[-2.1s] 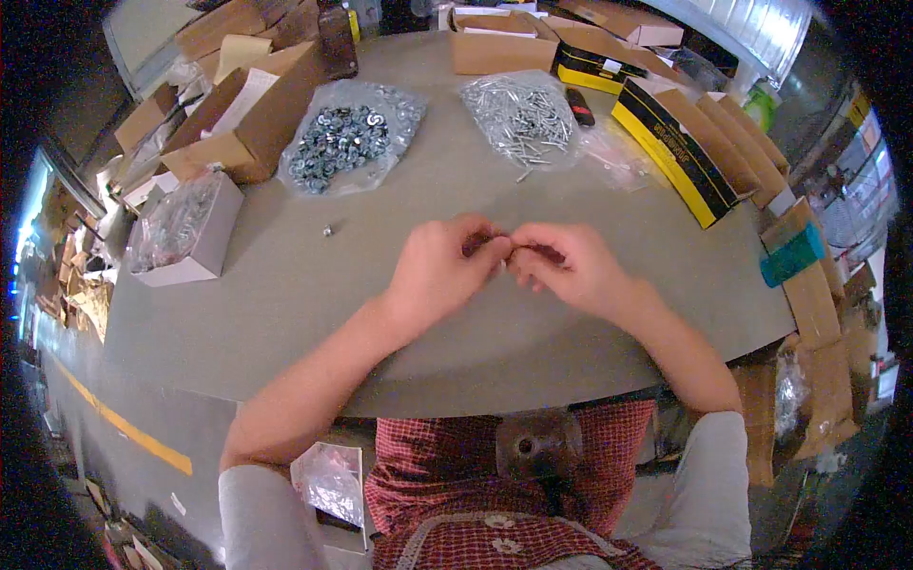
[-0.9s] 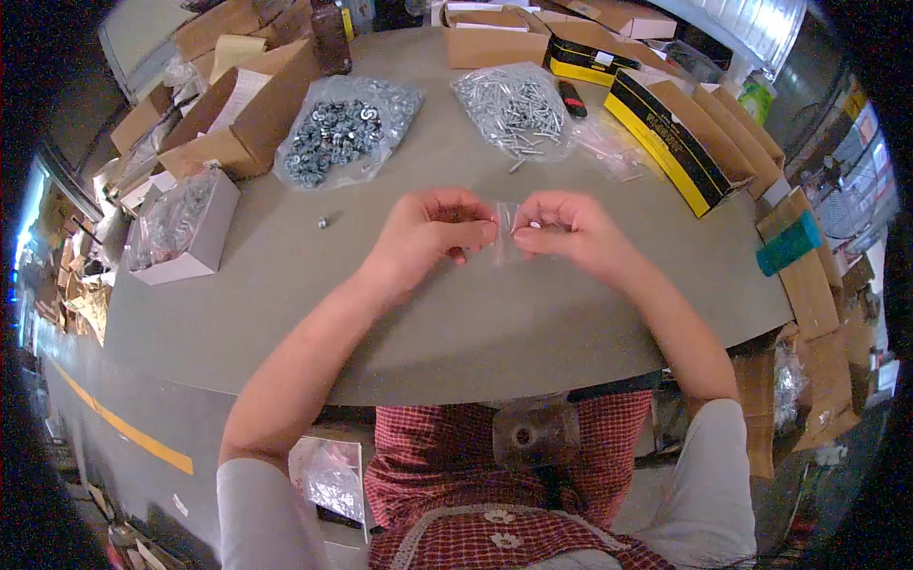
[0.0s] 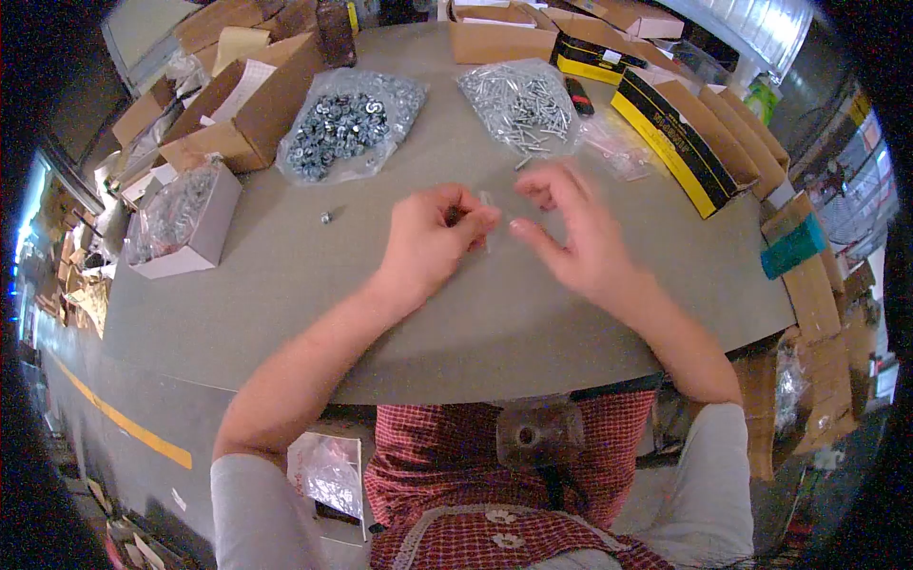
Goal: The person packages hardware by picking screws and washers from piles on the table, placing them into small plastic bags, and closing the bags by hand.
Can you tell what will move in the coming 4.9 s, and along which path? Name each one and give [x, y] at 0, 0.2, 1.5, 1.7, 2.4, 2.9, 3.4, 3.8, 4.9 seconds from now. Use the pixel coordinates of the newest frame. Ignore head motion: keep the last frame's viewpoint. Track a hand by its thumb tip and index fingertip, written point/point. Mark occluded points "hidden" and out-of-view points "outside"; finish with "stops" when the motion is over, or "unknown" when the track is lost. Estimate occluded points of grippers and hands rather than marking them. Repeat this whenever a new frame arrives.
small clear plastic bag: [486, 221] [498, 226] [496, 245] [496, 248] [509, 234] [502, 235] [517, 232] [506, 244] [476, 233]
left hand: [492, 218]/[484, 229] [505, 220]/[493, 234] [504, 230]/[506, 232] [502, 235]/[504, 231] [502, 238]/[500, 237] [496, 234]/[493, 240] [498, 244]/[488, 249] [484, 211]/[492, 224] [473, 235]/[466, 220]
right hand: [516, 220]/[531, 190] [499, 247]/[513, 218] [519, 240]/[515, 227] [519, 241]/[516, 226] [516, 251]/[521, 237] [521, 254]/[530, 243] [538, 238]/[550, 232] [539, 245]/[525, 230] [444, 194]/[417, 173]

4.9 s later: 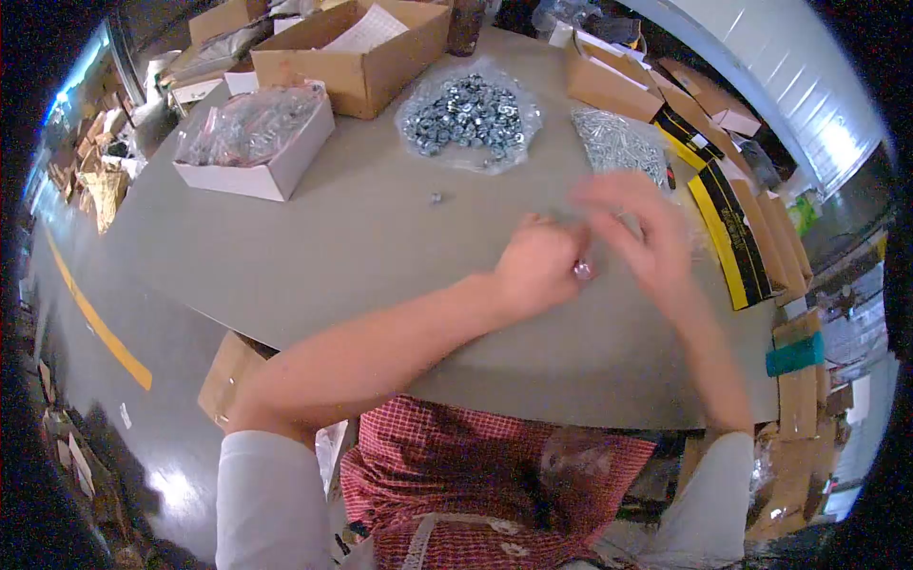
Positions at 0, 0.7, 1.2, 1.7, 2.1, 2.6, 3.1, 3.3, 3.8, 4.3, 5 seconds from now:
small clear plastic bag: [582, 268] [612, 328] [620, 352] [619, 343] [616, 344] [598, 295] [597, 288] [597, 292] [599, 301] [599, 300] [597, 287]
bunch of metal washers: hidden [450, 187] [444, 204] [438, 224] [460, 228] [608, 222] [590, 287] [588, 293] [592, 303] [591, 302] [592, 289]
bunch of silver screws: hidden hidden hidden hidden hidden hidden hidden [626, 201] [644, 209] [638, 204] [625, 267]
metal flanged washer: hidden [408, 213] [401, 234] stops
metal flanged washer: hidden [449, 222] [438, 243] stops
left hand: [579, 269]/[576, 253] [591, 339]/[610, 324] [605, 381]/[626, 355] [606, 368]/[620, 348] [604, 364]/[618, 351] [611, 325]/[610, 308] [623, 315]/[611, 303] [618, 318]/[609, 305] [616, 327]/[608, 313] [612, 326]/[608, 312] [616, 322]/[610, 305]
right hand: [596, 231]/[584, 203] [518, 197]/[472, 184] [474, 234]/[437, 191] [459, 245]/[421, 222] [477, 236]/[449, 226] [610, 242]/[602, 211] [645, 220]/[643, 210] [628, 205]/[632, 200] [648, 221]/[643, 211] [644, 212]/[640, 205] [638, 273]/[628, 257]

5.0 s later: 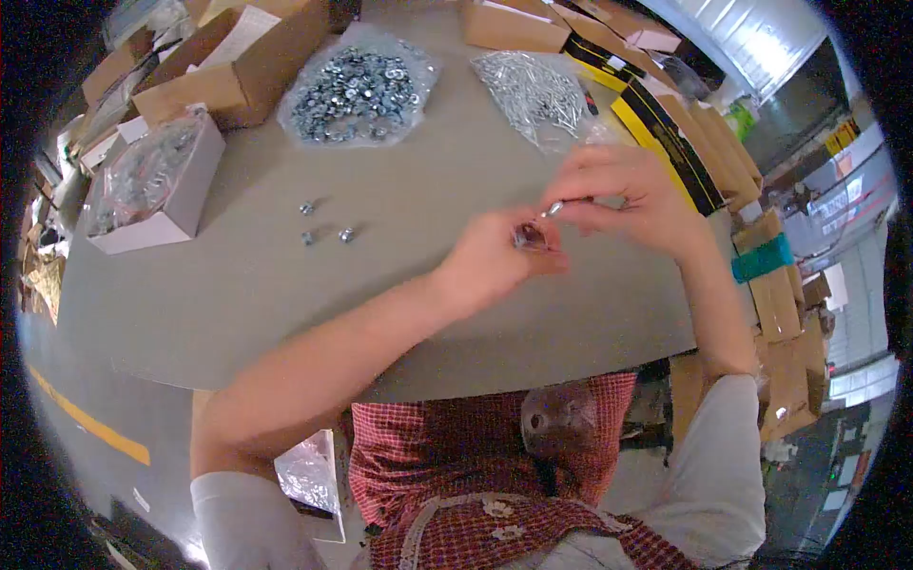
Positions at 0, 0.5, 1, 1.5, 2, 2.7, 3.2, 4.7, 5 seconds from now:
small clear plastic bag: [529, 237] [533, 245] [540, 250] [553, 271] hidden hidden hidden hidden hidden
small clear plastic bag: hidden hidden hidden hidden hidden [629, 150] [546, 219] [559, 233] [559, 206]
bunch of metal washers: [524, 239] [527, 247] [535, 257] [549, 277] hidden hidden hidden hidden hidden
bunch of silver screws: [552, 209] [547, 239] [543, 264] [552, 286] hidden hidden hidden hidden hidden
left hand: [559, 269]/[548, 253] [556, 267]/[555, 251] [534, 225]/[532, 224] [542, 248]/[542, 244] [550, 237]/[550, 235] [538, 238]/[537, 227] [527, 209]/[524, 210] [542, 229]/[530, 245] [538, 183]/[541, 191]
right hand: [570, 213]/[554, 198] [561, 250]/[554, 235] [559, 240]/[564, 223] [583, 280]/[580, 274] [768, 338]/[767, 332] [636, 163]/[637, 165] [566, 217]/[561, 215] [570, 233]/[577, 219] [581, 230]/[584, 221]

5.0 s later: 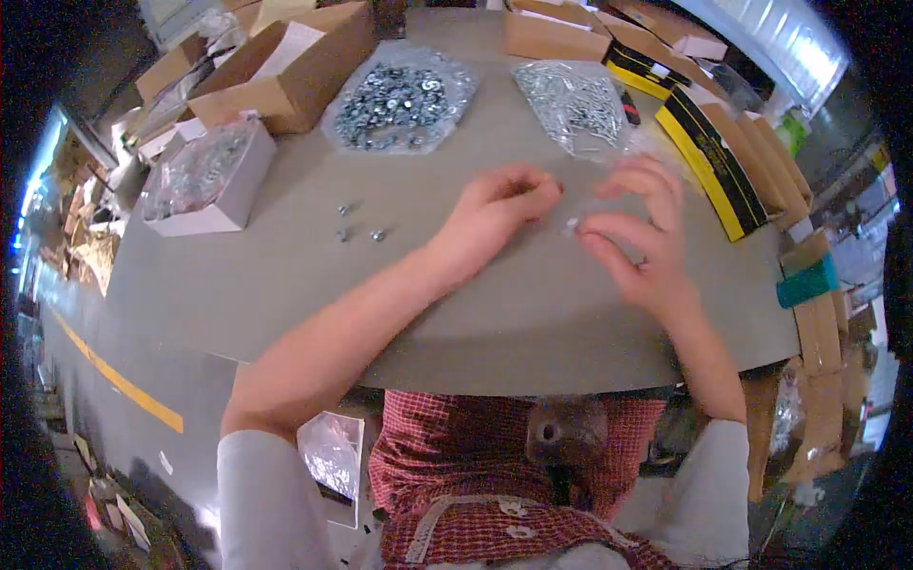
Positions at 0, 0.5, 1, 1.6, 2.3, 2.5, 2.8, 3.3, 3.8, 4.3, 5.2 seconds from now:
small clear plastic bag: [573, 214] [563, 170] [550, 237] [565, 239] [560, 253] [556, 237] [541, 225] [541, 231] [546, 236] [540, 228] [537, 220]
bunch of metal washers: hidden hidden [407, 121] [355, 205] [415, 216] [477, 170] [524, 218] [534, 235] [538, 241] [533, 234] [527, 224]
bunch of silver screws: hidden hidden hidden hidden hidden hidden hidden [582, 134] [592, 153] [581, 184] [544, 219]
left hand: [553, 191]/[559, 199] [527, 167]/[512, 140] [543, 249]/[541, 216] [547, 263]/[561, 232] [545, 272]/[552, 248] [563, 266]/[551, 241] [565, 249]/[548, 226] [564, 253]/[545, 240] [561, 262]/[545, 244] [559, 256]/[545, 237] [559, 240]/[552, 223]
right hand: [594, 238]/[595, 229] [593, 230]/[579, 199] [415, 127]/[404, 117] [375, 209]/[345, 201] [433, 230]/[407, 220] [496, 189]/[475, 167] [569, 220]/[548, 213] [574, 137]/[594, 145] [588, 145]/[588, 146] [575, 161]/[567, 162] [563, 220]/[564, 208]

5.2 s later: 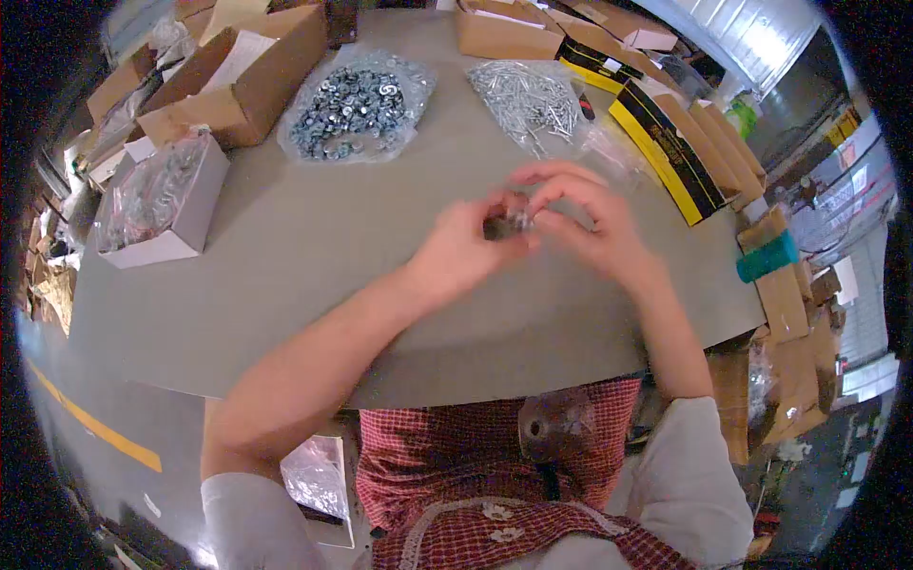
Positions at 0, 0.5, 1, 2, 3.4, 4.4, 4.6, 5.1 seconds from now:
small clear plastic bag: [509, 224] [511, 230] [580, 276] hidden hidden hidden hidden hidden
small clear plastic bag: hidden hidden hidden hidden [561, 245] [533, 251] [532, 239] [526, 222]
bunch of metal washers: [498, 228] [505, 244] [574, 294] hidden hidden hidden hidden hidden
bunch of silver screws: [516, 222] [513, 242] [582, 290] hidden hidden hidden hidden hidden
left hand: [532, 242]/[522, 225] [503, 214]/[503, 215] [525, 230]/[521, 236] [529, 232]/[526, 234] [545, 248]/[542, 242] [532, 242]/[529, 248] [526, 238]/[526, 244] [522, 236]/[518, 227]
right hand: [537, 222]/[538, 210] [527, 226]/[531, 212] [608, 281]/[608, 283] [626, 195]/[627, 191] [572, 261]/[562, 259] [526, 265]/[545, 267] [530, 255]/[551, 258] [536, 234]/[538, 221]

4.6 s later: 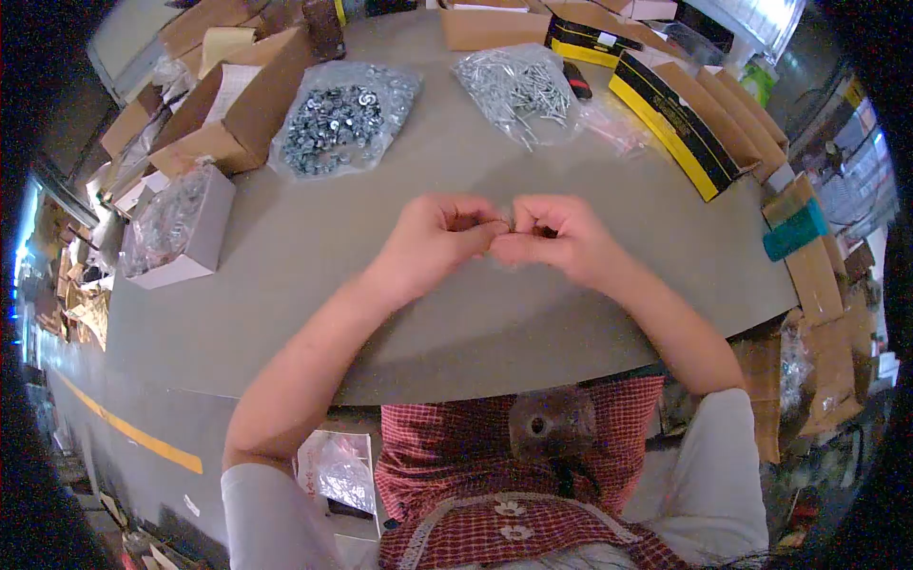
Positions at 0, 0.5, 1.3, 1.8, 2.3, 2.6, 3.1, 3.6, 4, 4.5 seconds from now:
small clear plastic bag: [504, 232] [497, 215] [490, 207] [504, 214] [503, 192] [487, 184] [462, 215] [491, 235] [526, 297] [525, 293]
left hand: [497, 232]/[502, 237] [494, 230]/[491, 221] [483, 218]/[474, 208] [484, 224]/[477, 217] [474, 172]/[480, 166] [450, 171]/[455, 172] [474, 223]/[463, 202] [480, 237]/[475, 223] [519, 305]/[520, 291] [518, 296]/[523, 278]
right hand: [498, 250]/[527, 251] [508, 227]/[510, 213] [502, 228]/[498, 211] [527, 218]/[525, 195] [542, 206]/[541, 189] [528, 224]/[511, 206] [470, 229]/[463, 206] [306, 219]/[294, 164] [394, 242]/[362, 203] [385, 182]/[336, 175]

